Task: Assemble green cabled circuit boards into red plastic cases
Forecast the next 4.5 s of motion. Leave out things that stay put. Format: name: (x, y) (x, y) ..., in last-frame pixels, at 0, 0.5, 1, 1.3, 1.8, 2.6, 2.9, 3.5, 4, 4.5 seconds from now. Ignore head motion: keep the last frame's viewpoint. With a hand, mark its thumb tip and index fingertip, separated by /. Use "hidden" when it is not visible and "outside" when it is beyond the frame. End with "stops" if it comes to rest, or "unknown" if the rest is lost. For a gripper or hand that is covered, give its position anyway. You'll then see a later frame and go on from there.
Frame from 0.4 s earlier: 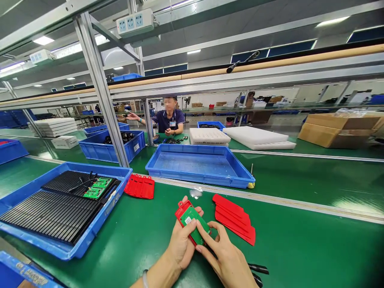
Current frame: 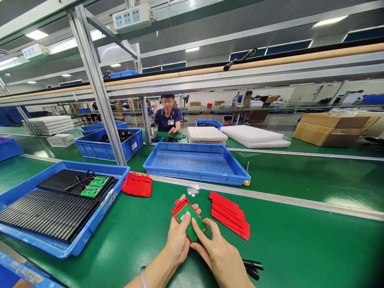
green circuit board with cables: (191, 222) (194, 232) (183, 227) (178, 221) (178, 224) (179, 224) (179, 225) (176, 226) (177, 226) (188, 233)
red plastic case: (181, 210) (190, 221) (179, 217) (173, 216) (173, 218) (174, 218) (176, 219) (173, 220) (175, 219) (184, 225)
left hand: (188, 212)/(181, 198) (196, 221)/(190, 204) (185, 220)/(184, 200) (176, 213)/(174, 199) (177, 217)/(175, 200) (178, 216)/(179, 201) (180, 218)/(180, 202) (176, 216)/(175, 203) (179, 220)/(179, 203) (189, 228)/(192, 206)
right hand: (197, 241)/(192, 221) (201, 235)/(201, 255) (196, 237)/(200, 246) (194, 247)/(194, 252) (190, 246)/(190, 264) (199, 241)/(197, 242) (195, 239)/(198, 259) (195, 236)/(192, 240) (192, 238)/(193, 253) (197, 240)/(201, 241)

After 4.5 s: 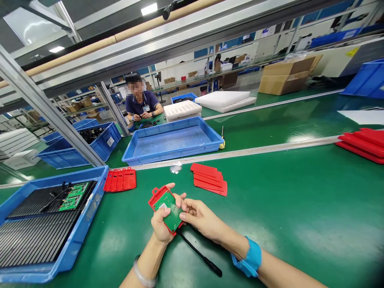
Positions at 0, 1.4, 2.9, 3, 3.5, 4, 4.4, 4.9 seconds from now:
green circuit board with cables: (169, 211) (177, 196) (185, 190) (186, 191) (172, 188) (171, 190) (179, 196) (175, 193)
red plastic case: (164, 206) (174, 193) (185, 188) (186, 188) (171, 186) (170, 187) (177, 193) (175, 193)
left hand: (168, 207)/(170, 185) (186, 203)/(184, 201) (186, 202)/(183, 195) (185, 202)/(183, 196) (180, 198)/(178, 192) (180, 198)/(174, 191) (189, 205)/(181, 195) (183, 201)/(177, 189)
right hand: (177, 215)/(183, 213) (184, 204)/(189, 203) (184, 199)/(182, 194) (184, 198)/(182, 193) (183, 205)/(181, 197) (183, 203)/(182, 198) (183, 203)/(180, 203) (193, 182)/(190, 181)

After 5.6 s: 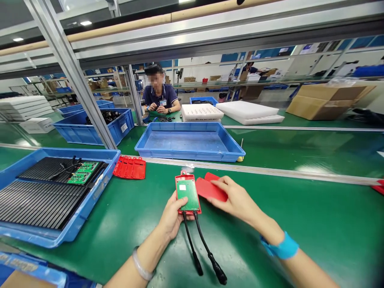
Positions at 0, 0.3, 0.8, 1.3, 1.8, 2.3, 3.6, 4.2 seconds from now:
green circuit board with cables: (187, 195) (187, 195) (180, 190) (189, 194) (193, 199) hidden hidden hidden
red plastic case: (187, 194) (187, 193) (180, 189) (189, 194) (192, 198) (194, 204) (207, 227) (199, 212)
red plastic lid: (210, 190) (209, 199) (201, 186) (222, 183) (212, 198) (204, 205) (211, 221) (201, 206)
left hand: (188, 198)/(189, 190) (189, 197)/(189, 190) (184, 192)/(179, 184) (192, 197)/(191, 190) (200, 204)/(199, 195) (191, 196)/(201, 200) (211, 231)/(212, 222) (197, 205)/(197, 205)
right hand: (209, 195)/(209, 181) (207, 206)/(206, 192) (197, 207)/(197, 219) (228, 186)/(226, 192) (222, 193)/(220, 185) (210, 200)/(207, 188) (200, 203)/(199, 219) (203, 213)/(204, 212)

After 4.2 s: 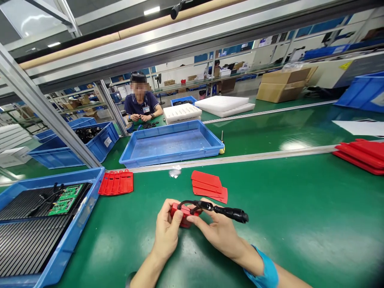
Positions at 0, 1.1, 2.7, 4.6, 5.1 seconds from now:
red plastic case: (184, 216) (178, 219) outside hidden hidden
red plastic lid: (185, 210) (179, 218) outside hidden hidden
green circuit board with cables: (61, 206) (61, 206) hidden (144, 184) (161, 192)
green circuit board with cables: (70, 193) (70, 193) hidden (108, 194) (133, 200)
left hand: (181, 209)/(182, 208) (169, 199)/(174, 203) unknown
right hand: (189, 216)/(189, 214) (189, 217)/(194, 230) outside unknown

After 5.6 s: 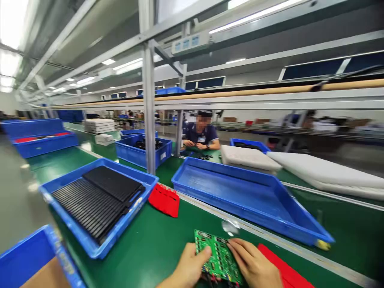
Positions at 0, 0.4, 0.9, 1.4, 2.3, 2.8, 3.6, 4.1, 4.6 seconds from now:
green circuit board with cables: (227, 261) (227, 262) (226, 263) (220, 252) (217, 260) (221, 258) (222, 246) (242, 261) (275, 261)
green circuit board with cables: (206, 250) (207, 253) (208, 255) (202, 245) (204, 245) (206, 249) (200, 241) (205, 247) (178, 227)
left hand: (212, 247)/(215, 255) (214, 248)/(218, 265) (217, 252)/(217, 270) (212, 245)/(211, 256) (215, 249)/(211, 260) (215, 251)/(212, 263) (204, 232)/(209, 243) (207, 234)/(212, 251) (174, 199)/(169, 190)

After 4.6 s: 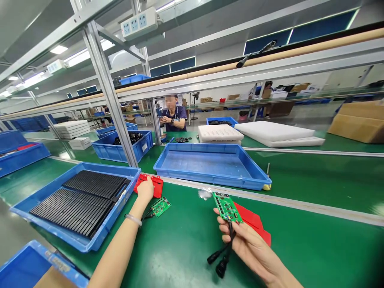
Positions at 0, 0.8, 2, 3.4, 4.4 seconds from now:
green circuit board with cables: (227, 207) (206, 220) (204, 229) (190, 228) (188, 225)
red plastic case: (152, 185) (197, 223) (195, 219) (184, 219) (182, 215)
left hand: (156, 185)/(151, 178) (201, 224)/(204, 210) (200, 216)/(195, 205) (188, 217)/(186, 206) (186, 214)/(186, 204)
right hand: (232, 221)/(221, 211) (211, 239)/(205, 217) (212, 249)/(203, 229) (205, 248)/(207, 255) (202, 249)/(201, 252)

